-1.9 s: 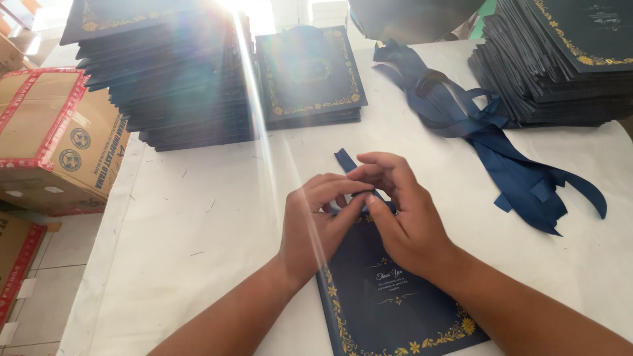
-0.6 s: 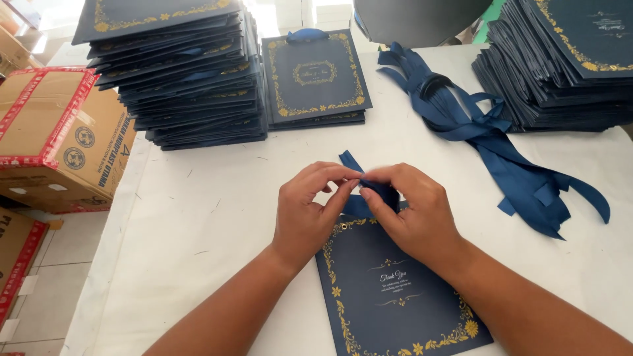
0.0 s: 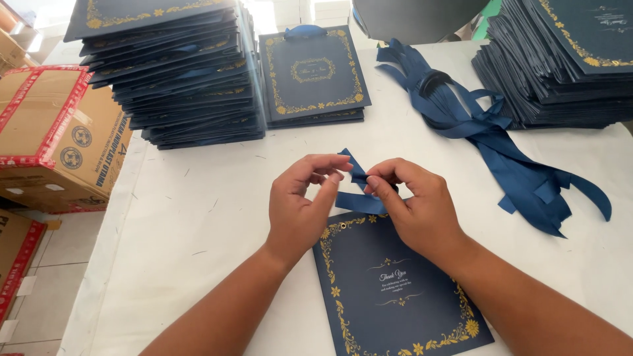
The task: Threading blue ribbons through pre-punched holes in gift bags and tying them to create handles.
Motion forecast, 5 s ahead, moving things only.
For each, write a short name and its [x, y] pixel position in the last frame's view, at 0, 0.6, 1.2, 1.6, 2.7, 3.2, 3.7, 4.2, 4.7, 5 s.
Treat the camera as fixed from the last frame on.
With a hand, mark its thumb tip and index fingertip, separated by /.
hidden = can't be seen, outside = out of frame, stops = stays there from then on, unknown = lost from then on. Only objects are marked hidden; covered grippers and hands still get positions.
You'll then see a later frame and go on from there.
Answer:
navy gift bag with gold floral border: [398, 281] [398, 281] [398, 281] [398, 281] [398, 281] [398, 281] [398, 280] [400, 270] [411, 278] [411, 280]
blue satin ribbon: [363, 191] [363, 193] [361, 196] [362, 199] [361, 209] [362, 205] [387, 179] [440, 217] [401, 197] [401, 201]
left hand: [336, 172]/[347, 159] [355, 182]/[358, 168] [357, 183]/[359, 180] [359, 188]/[361, 181] [349, 191]/[358, 186] [360, 186]/[362, 181] [363, 248]/[331, 211] [363, 214]/[352, 201] [345, 210]/[361, 206] [344, 215]/[367, 212]
right hand: [371, 176]/[367, 183] [368, 181]/[366, 180] [369, 186]/[366, 186] [373, 185]/[368, 182] [362, 193]/[359, 193] [365, 189]/[364, 189] [498, 134]/[506, 131] [504, 346]/outside [368, 216]/[380, 220] [371, 219]/[380, 226]

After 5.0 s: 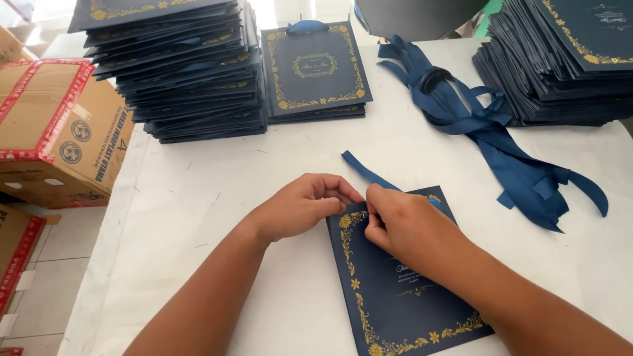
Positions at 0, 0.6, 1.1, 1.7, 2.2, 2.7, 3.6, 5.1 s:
navy gift bag with gold floral border: [411, 272] [412, 275] [409, 278] [410, 274] [411, 263] [412, 283] [409, 286] [367, 276]
blue satin ribbon: [402, 196] [402, 198] [399, 199] [413, 204] [415, 196] [340, 205] [377, 237] [362, 206]
left hand: [346, 209]/[368, 206] [349, 210]/[366, 207] [347, 212]/[370, 204] [345, 219]/[373, 201] [346, 219]/[365, 182] [296, 149]/[295, 144] [324, 203]/[317, 212] [351, 197]/[343, 205]
right hand: [372, 213]/[381, 220] [371, 216]/[378, 225] [368, 227]/[375, 235] [369, 232]/[376, 236] [359, 224]/[366, 225] [351, 239]/[359, 227] [377, 203]/[383, 202] [388, 212]/[385, 205]

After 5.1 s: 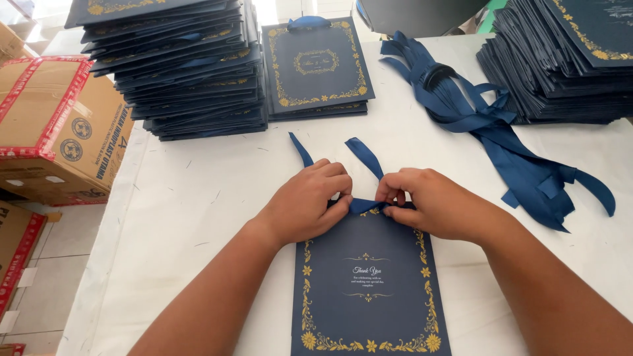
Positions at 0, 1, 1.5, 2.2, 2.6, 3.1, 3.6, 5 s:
navy gift bag with gold floral border: [368, 276] [368, 283] [375, 291] stops
blue satin ribbon: [363, 205] [362, 214] [360, 221] [357, 224] [356, 220] [355, 220] [357, 219] [358, 211]
left hand: [351, 196]/[344, 204] [332, 188]/[327, 194] [331, 175]/[318, 189] [338, 184]/[326, 191] [330, 167]/[314, 123] [334, 150]/[341, 139] [348, 161]/[352, 146] [352, 162]/[343, 142]
right hand: [389, 211]/[387, 204] [373, 185]/[376, 186] [373, 167]/[375, 171] [365, 184]/[371, 179] [361, 171]/[370, 134] [364, 162]/[358, 155] [363, 169]/[377, 132] [352, 172]/[352, 171]

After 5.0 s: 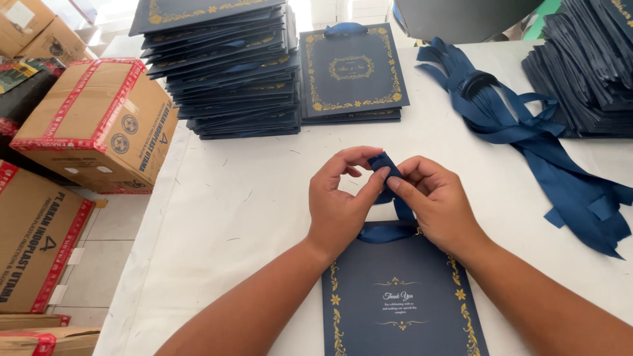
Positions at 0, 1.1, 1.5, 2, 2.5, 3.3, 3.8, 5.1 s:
navy gift bag with gold floral border: [398, 303] [398, 303] [398, 303] [398, 303] [398, 303] [408, 283] [403, 289] [403, 289]
blue satin ribbon: [390, 220] [394, 220] [396, 219] [395, 220] [391, 212] [386, 192] [389, 199] [373, 211]
left hand: [387, 170]/[379, 149] [381, 168]/[388, 158] [388, 178]/[396, 160] [392, 185]/[397, 167] [375, 161]/[384, 160] [368, 154]/[368, 142] [377, 186]/[382, 153] [361, 195]/[353, 136]
right hand: [385, 179]/[385, 179] [394, 177]/[389, 183] [397, 178]/[394, 187] [391, 182]/[388, 190] [381, 198]/[392, 171] [385, 184]/[391, 183] [387, 186]/[395, 199] [379, 197]/[385, 201]

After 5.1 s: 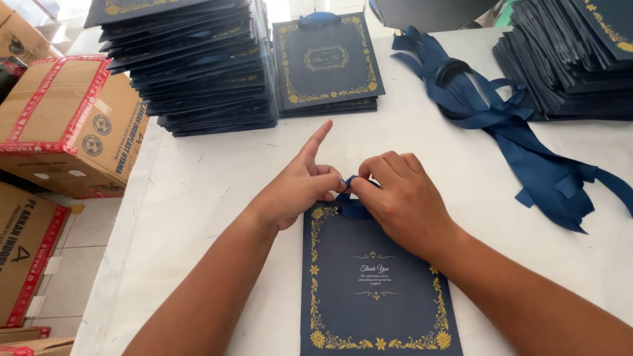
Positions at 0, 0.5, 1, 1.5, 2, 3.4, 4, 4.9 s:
blue satin ribbon: [351, 200] [356, 201] [360, 202] [365, 199] stops
left hand: [339, 185]/[329, 126] [346, 180]/[335, 106] [351, 178]/[353, 122] [358, 177]/[359, 126] [371, 173]/[360, 127] [369, 183]/[368, 172] [353, 158]/[356, 160] [360, 170]/[365, 174]
right hand: [356, 186]/[362, 189] [363, 182]/[363, 186] [367, 187]/[359, 188] [371, 179]/[369, 187] [375, 167]/[373, 159] [374, 176]/[379, 173] [370, 171]/[375, 166] [371, 171]/[368, 170]

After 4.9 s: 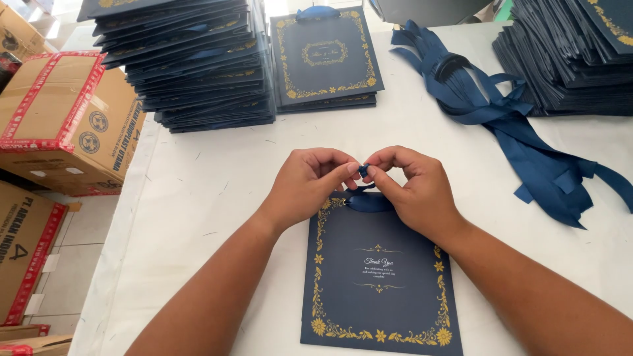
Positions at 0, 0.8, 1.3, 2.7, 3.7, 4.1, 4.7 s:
left hand: [358, 166]/[363, 170] [356, 169]/[362, 171] [357, 169]/[361, 174] [367, 163]/[368, 165] [348, 147]/[357, 150] [376, 180]/[379, 172] [360, 168]/[360, 196]
right hand: [369, 167]/[366, 166] [363, 176]/[367, 170] [367, 174]/[366, 172] [363, 173]/[367, 173] [368, 168]/[365, 174] [371, 165]/[378, 159] [382, 155]/[382, 154]

